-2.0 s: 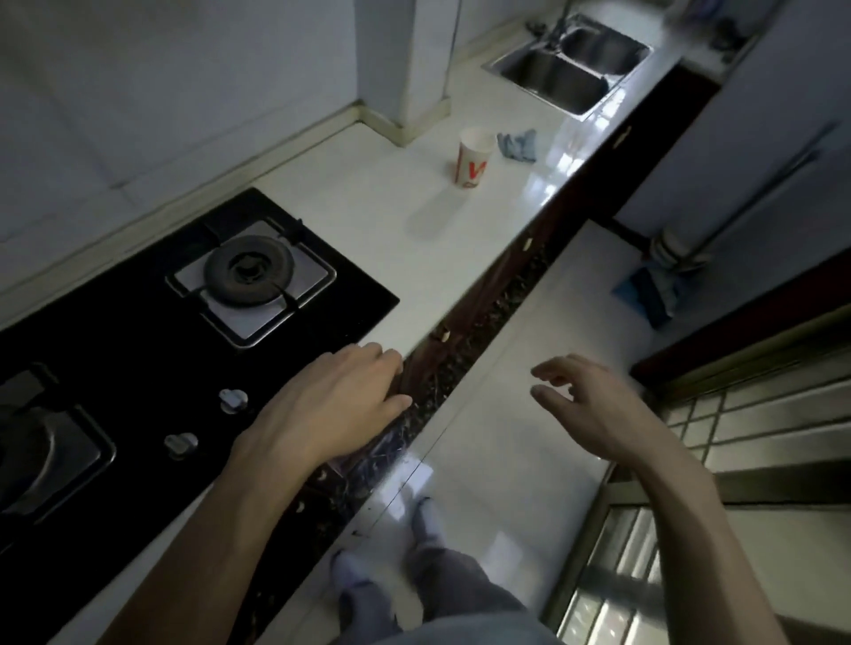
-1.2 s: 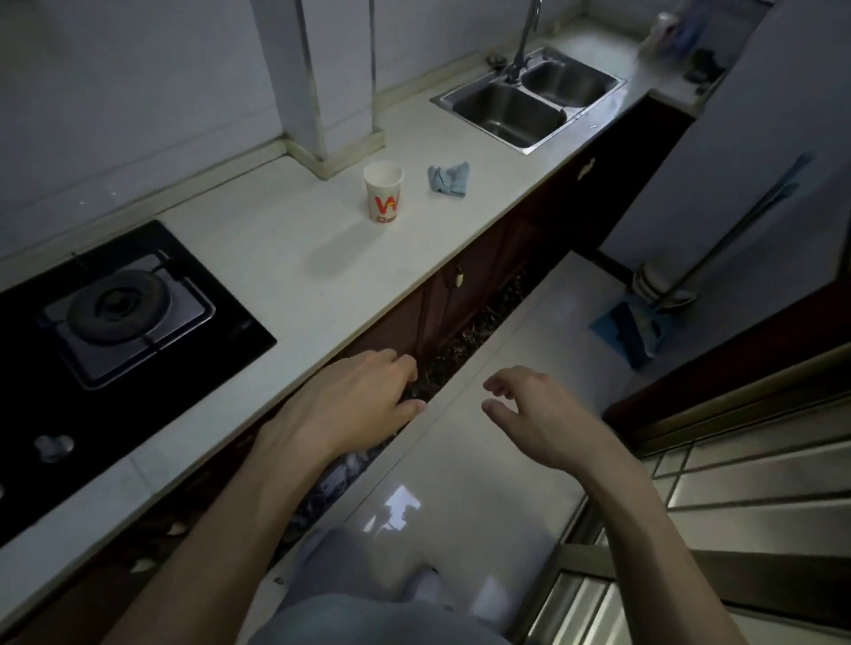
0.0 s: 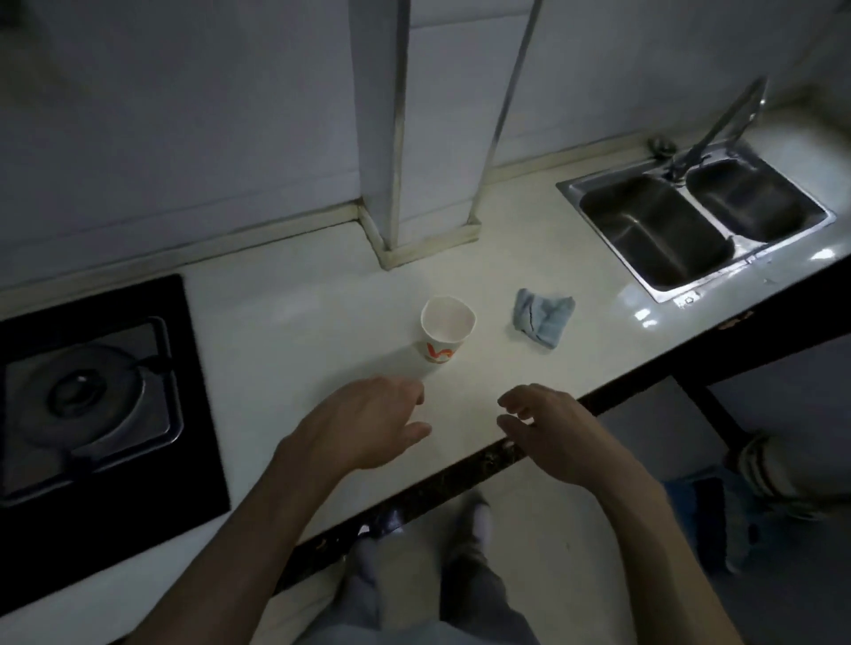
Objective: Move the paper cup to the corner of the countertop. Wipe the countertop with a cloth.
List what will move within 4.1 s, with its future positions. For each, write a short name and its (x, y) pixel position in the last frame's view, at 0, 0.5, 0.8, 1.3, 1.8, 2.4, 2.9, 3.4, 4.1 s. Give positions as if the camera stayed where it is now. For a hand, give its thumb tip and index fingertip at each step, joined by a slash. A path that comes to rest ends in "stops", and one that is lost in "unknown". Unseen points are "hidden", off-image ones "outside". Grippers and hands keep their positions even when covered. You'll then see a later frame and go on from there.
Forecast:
white paper cup with red logo: (445, 328) (445, 328) (443, 330) (427, 333) (335, 265) (263, 236) (269, 242) stops
left hand: (431, 422)/(422, 394) (445, 380)/(426, 373) (437, 370)/(420, 346) (426, 362)/(414, 332) (330, 291)/(315, 269) (266, 258)/(248, 243) (260, 277)/(265, 268) (425, 370)/(429, 372) (605, 413)/(582, 385)
right hand: (500, 412)/(497, 399) (498, 348)/(488, 309) (462, 350)/(459, 286) (427, 354)/(430, 291) (330, 288)/(333, 228) (260, 255)/(263, 201) (336, 238)/(330, 215) (537, 349)/(530, 343) (557, 346)/(536, 316)

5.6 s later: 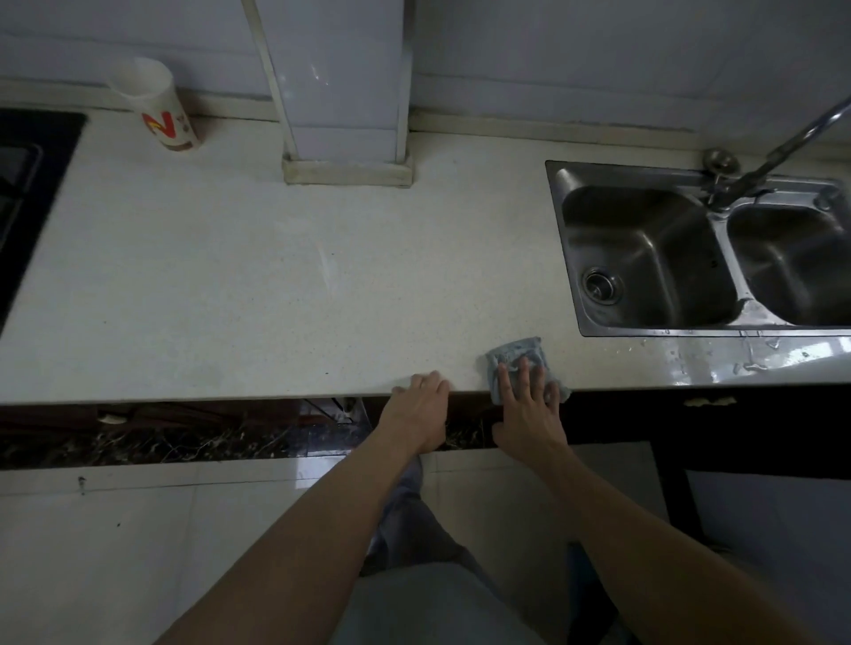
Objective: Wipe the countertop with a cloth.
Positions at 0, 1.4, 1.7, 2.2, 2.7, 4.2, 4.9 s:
small blue-grey cloth: (521, 368) (546, 178) (537, 140) (530, 141) (439, 141) (449, 155) (442, 169)
left hand: (435, 422)/(442, 390) (504, 251)/(496, 224) (502, 253)/(496, 229) (505, 255)/(496, 228) (519, 177)/(486, 225) (459, 292)/(451, 263) (455, 298)/(449, 262)
right hand: (496, 423)/(506, 362) (515, 222)/(524, 187) (510, 175)/(518, 144) (495, 164)/(512, 140) (408, 165)/(416, 133) (439, 193)/(427, 151) (416, 210)/(416, 164)

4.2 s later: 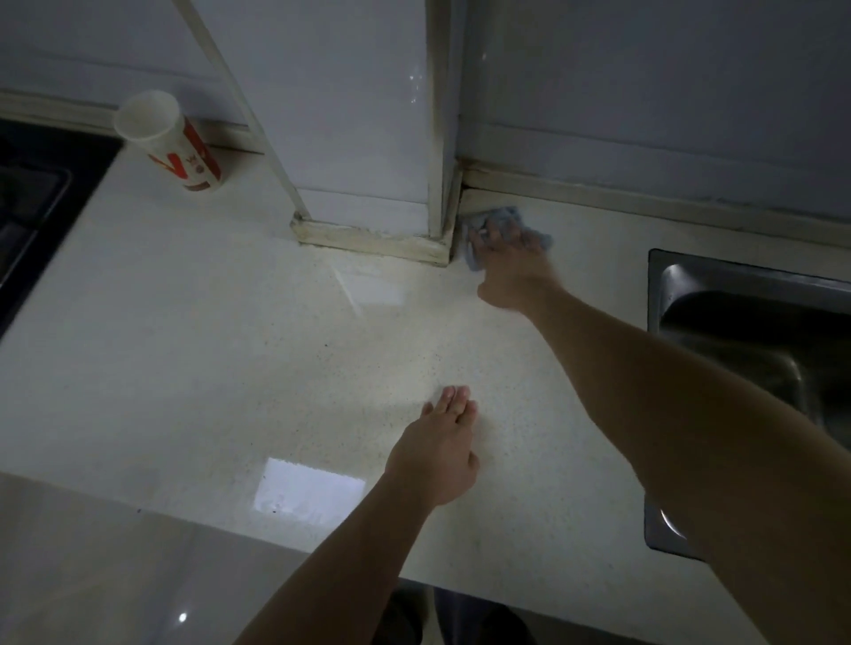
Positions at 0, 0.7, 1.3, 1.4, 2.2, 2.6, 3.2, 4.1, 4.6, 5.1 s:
small blue-grey cloth: (503, 235) (490, 252) (598, 301) (520, 286) (551, 349) (490, 384) (414, 441) (407, 562) (368, 542) (404, 378)
left hand: (470, 440)/(472, 388) (464, 444)/(471, 387) (461, 447)/(473, 387) (461, 452)/(472, 391) (474, 518)/(482, 467) (416, 587)/(421, 544) (409, 615)/(415, 548) (331, 633)/(339, 556) (298, 627)/(309, 593) (305, 503)/(332, 445)
right hand: (483, 279)/(478, 221) (448, 297)/(460, 238) (551, 330)/(577, 276) (483, 330)/(496, 270) (506, 391)/(525, 329) (480, 434)/(464, 370) (396, 501)/(383, 431) (359, 623)/(384, 537) (327, 602)/(344, 518) (364, 426)/(385, 360)

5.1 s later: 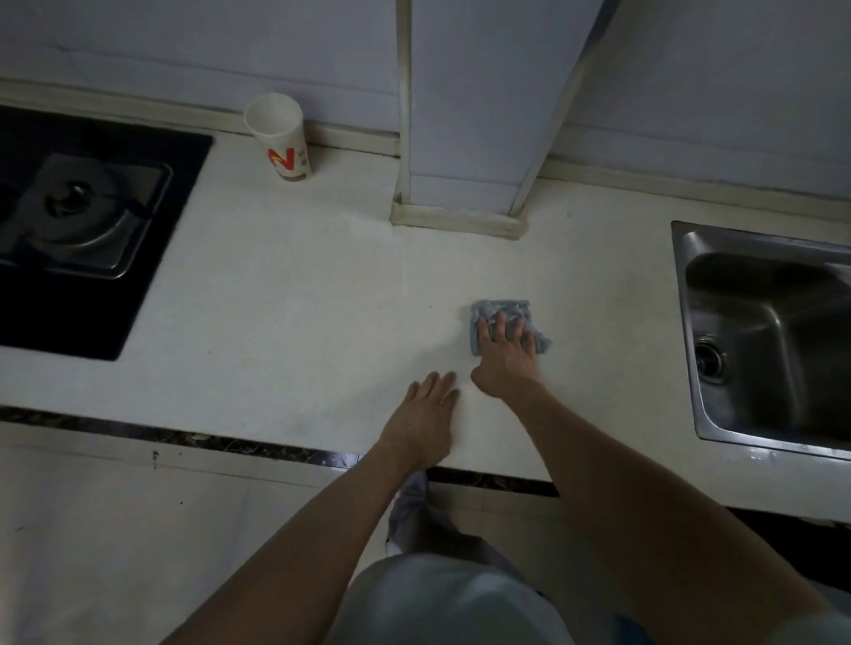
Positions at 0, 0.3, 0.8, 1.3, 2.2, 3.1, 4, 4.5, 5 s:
small blue-grey cloth: (505, 326) (514, 254) (457, 249) (492, 261) (522, 336) (454, 385) (325, 432) (306, 407) (336, 294)
left hand: (444, 426)/(454, 383) (430, 380)/(435, 341) (419, 377)/(424, 348) (413, 377)/(421, 350) (369, 463)/(383, 426) (341, 477)/(364, 443) (268, 473)/(281, 438) (264, 450)/(273, 426) (271, 369)/(287, 336)
right hand: (476, 367)/(485, 314) (485, 289)/(496, 244) (398, 270)/(435, 236) (469, 305)/(482, 249) (476, 346)/(514, 314) (414, 401)/(447, 361) (276, 471)/(308, 434) (257, 443)/(288, 396) (296, 332)/(319, 284)

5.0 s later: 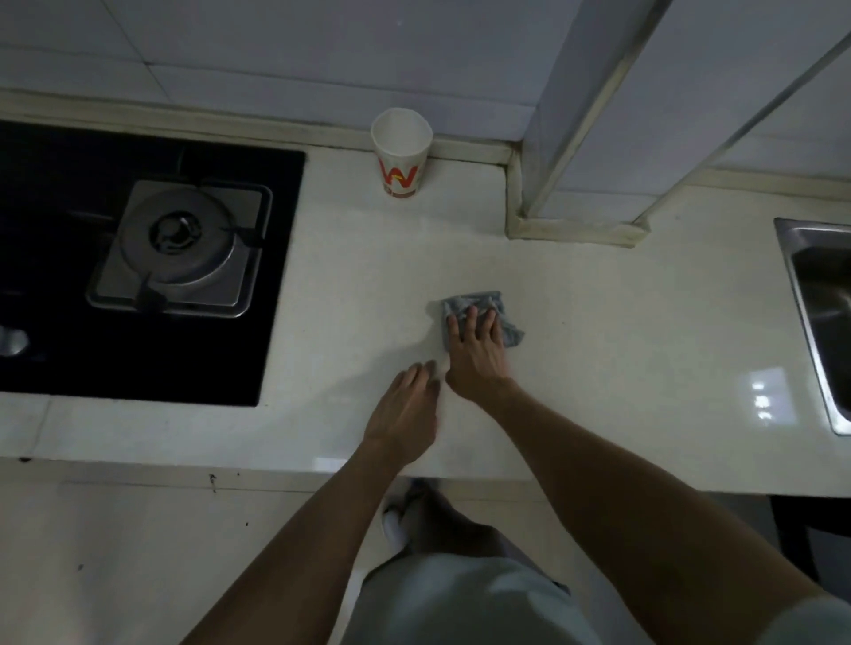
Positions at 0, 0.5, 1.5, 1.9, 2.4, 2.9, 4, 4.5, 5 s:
small blue-grey cloth: (477, 318) (482, 200) (465, 187) (434, 201) (477, 219) (470, 295) (368, 450) (335, 425) (376, 292)
left hand: (433, 404)/(437, 366) (438, 336)/(437, 305) (431, 338)/(437, 303) (430, 340)/(437, 305) (415, 369)/(420, 339) (352, 469)/(359, 436) (308, 492)/(317, 444) (294, 489)/(301, 446) (299, 429)/(312, 384)
right hand: (439, 360)/(454, 308) (449, 230)/(471, 194) (445, 197)/(450, 173) (423, 237)/(420, 193) (456, 246)/(467, 211) (452, 319)/(460, 282) (320, 492)/(351, 452) (291, 474)/(312, 415) (346, 324)/(357, 280)

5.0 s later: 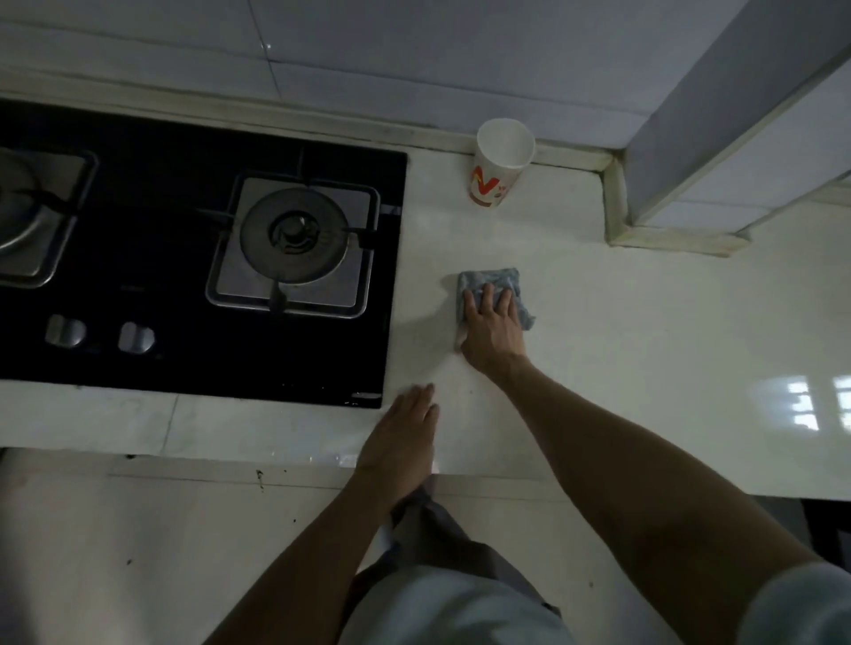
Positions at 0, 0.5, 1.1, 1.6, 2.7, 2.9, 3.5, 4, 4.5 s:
small blue-grey cloth: (492, 297) (482, 230) (437, 193) (438, 163) (435, 265) (524, 273) (515, 303) (438, 352) (418, 405)
left hand: (432, 432)/(440, 388) (431, 388)/(441, 362) (427, 379)/(431, 353) (427, 393)/(430, 363) (434, 419)/(435, 384) (429, 434)/(423, 400) (413, 459)/(419, 418) (384, 495)/(395, 453) (361, 508)/(366, 466)
right hand: (461, 328)/(470, 284) (448, 257)/(461, 219) (404, 220)/(418, 183) (413, 185)/(424, 152) (438, 303)/(413, 266) (500, 304)/(508, 265) (493, 332)/(503, 292) (448, 398)/(422, 356) (392, 457)/(394, 403)

